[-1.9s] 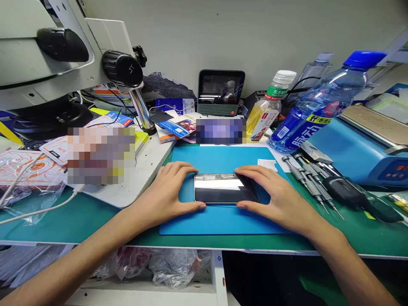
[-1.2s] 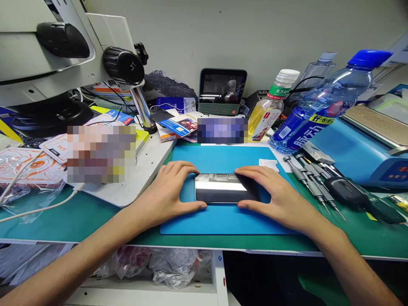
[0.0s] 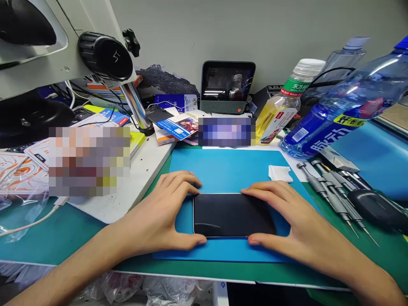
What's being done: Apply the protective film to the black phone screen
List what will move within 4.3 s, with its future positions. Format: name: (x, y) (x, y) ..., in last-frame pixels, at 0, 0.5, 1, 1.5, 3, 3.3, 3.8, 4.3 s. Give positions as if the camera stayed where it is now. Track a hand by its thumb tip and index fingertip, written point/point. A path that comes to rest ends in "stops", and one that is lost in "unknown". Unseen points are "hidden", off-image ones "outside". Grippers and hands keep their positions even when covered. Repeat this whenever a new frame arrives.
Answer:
left hand: (202, 232)/(199, 198) (205, 244)/(200, 198) (205, 241)/(201, 199) (206, 240)/(200, 198) (204, 243)/(199, 196) (203, 245)/(198, 196) (200, 240)/(198, 200) (202, 240)/(198, 200)
right hand: (248, 230)/(242, 192) (252, 237)/(242, 196) (251, 237)/(243, 195) (250, 236)/(242, 194) (250, 235)/(244, 193) (250, 235)/(244, 193) (250, 237)/(243, 194) (252, 237)/(245, 193)

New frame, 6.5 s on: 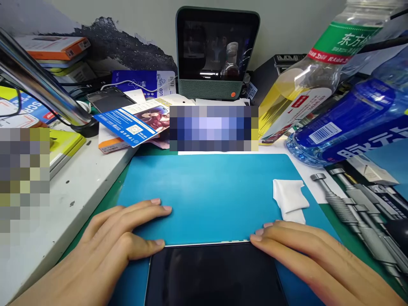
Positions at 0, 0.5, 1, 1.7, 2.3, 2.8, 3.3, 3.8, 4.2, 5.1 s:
clear protective screen film: (214, 281) (214, 290) (212, 290) (213, 297) (214, 303) outside outside outside outside outside
right hand: outside/(255, 241) outside/(254, 248) outside/(251, 241) outside/(247, 249) outside/(253, 247) unknown

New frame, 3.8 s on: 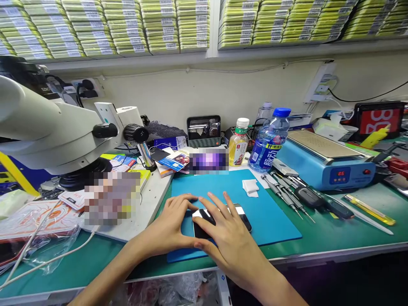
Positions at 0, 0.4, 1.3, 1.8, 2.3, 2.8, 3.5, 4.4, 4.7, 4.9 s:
left hand: (202, 244)/(196, 215) (199, 243)/(196, 213) (201, 240)/(198, 206) (203, 243)/(197, 213) (204, 243)/(196, 215) stops
right hand: (192, 243)/(193, 222) (192, 226)/(190, 211) (195, 264)/(193, 237) (199, 233)/(197, 208) (215, 282)/(209, 234) (203, 240)/(202, 211) (208, 232)/(208, 205) (210, 232)/(210, 203) (217, 256)/(215, 218) (228, 269)/(222, 231)

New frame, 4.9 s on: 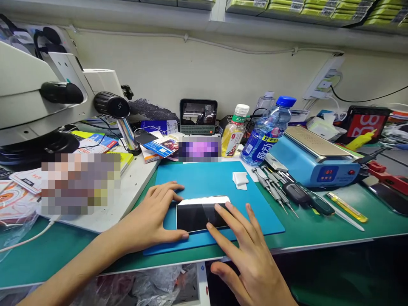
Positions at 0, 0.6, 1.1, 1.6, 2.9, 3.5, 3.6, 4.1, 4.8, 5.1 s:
right hand: (210, 263)/(207, 224) (201, 236)/(202, 206) (216, 234)/(207, 222) (222, 216)/(208, 209) (220, 214)/(206, 209) (214, 220)/(206, 207) (211, 223)/(203, 208) (218, 215)/(211, 204) (226, 210)/(212, 202) (221, 215)/(210, 203)

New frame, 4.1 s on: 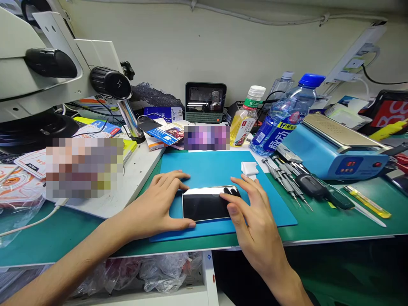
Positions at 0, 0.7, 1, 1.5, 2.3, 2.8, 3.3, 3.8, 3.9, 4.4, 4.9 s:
right hand: (229, 206)/(219, 195) (237, 201)/(221, 192) (232, 206)/(219, 193) (216, 210)/(210, 188) (212, 218)/(213, 188) (243, 211)/(239, 191) (236, 205)/(234, 186) (245, 209)/(238, 194) (243, 205)/(237, 192) (240, 196)/(232, 187) (244, 197)/(234, 187)

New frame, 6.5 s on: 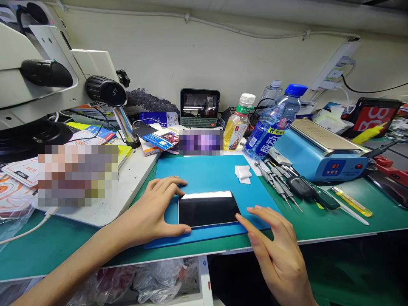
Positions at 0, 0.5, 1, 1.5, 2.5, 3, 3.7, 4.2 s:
left hand: (189, 227)/(183, 200) (187, 227)/(184, 200) (189, 228)/(183, 199) (189, 229)/(184, 201) (191, 236)/(184, 198) (191, 237)/(186, 197) (192, 229)/(192, 193) (190, 226)/(184, 191)
right hand: (252, 234)/(240, 214) (249, 227)/(237, 210) (251, 237)/(240, 216) (242, 221)/(233, 203) (185, 257)/(184, 220) (218, 187)/(212, 178) (229, 189)/(226, 188) (198, 199)/(189, 197)

